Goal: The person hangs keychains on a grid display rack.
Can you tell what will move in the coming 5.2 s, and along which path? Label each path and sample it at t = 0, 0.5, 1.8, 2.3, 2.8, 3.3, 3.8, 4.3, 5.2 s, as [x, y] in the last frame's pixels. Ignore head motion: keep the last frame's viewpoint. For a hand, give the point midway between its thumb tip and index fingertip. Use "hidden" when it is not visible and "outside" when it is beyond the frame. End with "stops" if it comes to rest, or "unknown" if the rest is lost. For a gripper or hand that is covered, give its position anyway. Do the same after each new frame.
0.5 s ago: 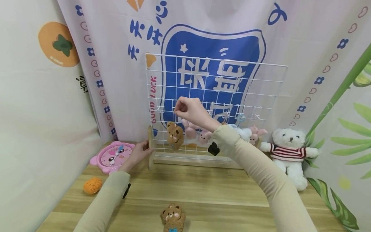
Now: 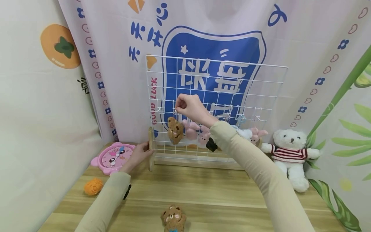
brown plush bear keychain: [174, 220] [174, 220] [174, 220] [175, 221] [175, 221] [177, 216] [175, 184] [165, 152] [160, 129]
right hand: [172, 108] [172, 109] [172, 199] [169, 203] [172, 194] [173, 186] [169, 168] [159, 129] [154, 106]

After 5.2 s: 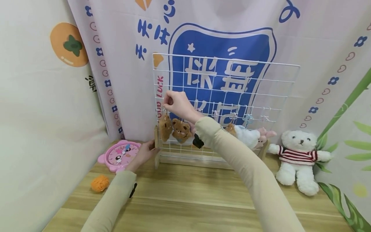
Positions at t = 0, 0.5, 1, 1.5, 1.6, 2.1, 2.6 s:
right hand: [159, 105] [160, 106] [165, 107] [179, 131] [182, 138] [205, 169] [234, 177]

